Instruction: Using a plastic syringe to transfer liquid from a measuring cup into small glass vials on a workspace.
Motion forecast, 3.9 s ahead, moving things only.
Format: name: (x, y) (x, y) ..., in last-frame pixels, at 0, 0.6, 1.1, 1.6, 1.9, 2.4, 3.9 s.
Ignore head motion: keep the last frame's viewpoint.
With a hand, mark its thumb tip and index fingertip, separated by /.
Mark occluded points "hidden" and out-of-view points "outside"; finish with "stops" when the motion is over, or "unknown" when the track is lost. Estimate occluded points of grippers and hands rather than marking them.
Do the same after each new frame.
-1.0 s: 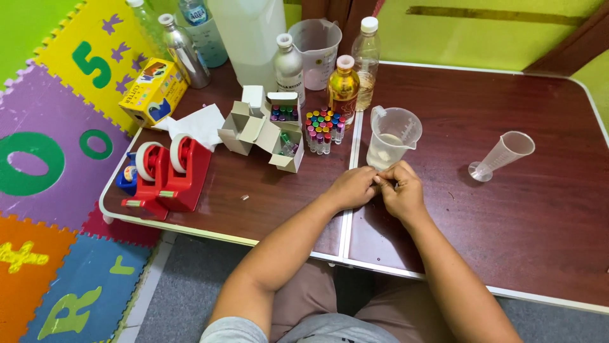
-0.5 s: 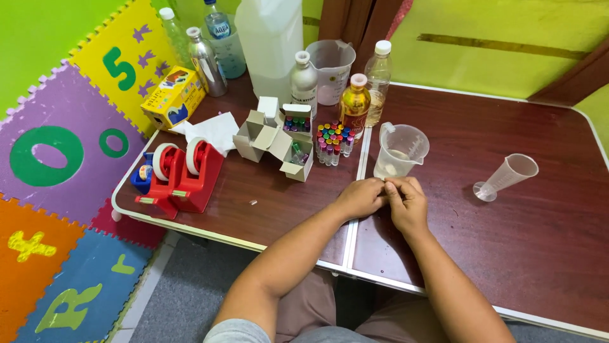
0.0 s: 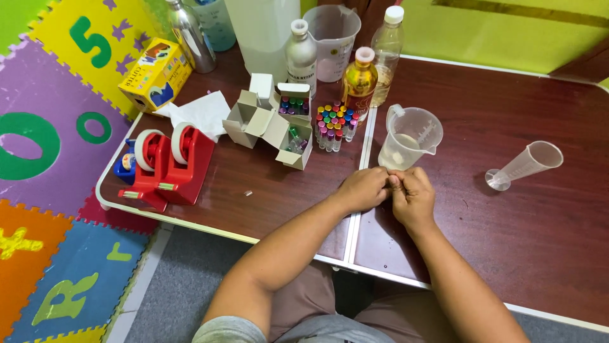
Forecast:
left hand: (386, 190)/(383, 186) (386, 190)/(384, 188) (389, 186)/(386, 189) (393, 188)/(388, 185) (392, 190)/(390, 184) (396, 195)/(393, 189) (389, 200)/(383, 199)
right hand: (394, 175)/(389, 173) (393, 176)/(388, 173) (388, 180)/(397, 163) (399, 174)/(398, 171) (398, 175)/(401, 174) (394, 177)/(405, 192) (396, 178)/(404, 196)

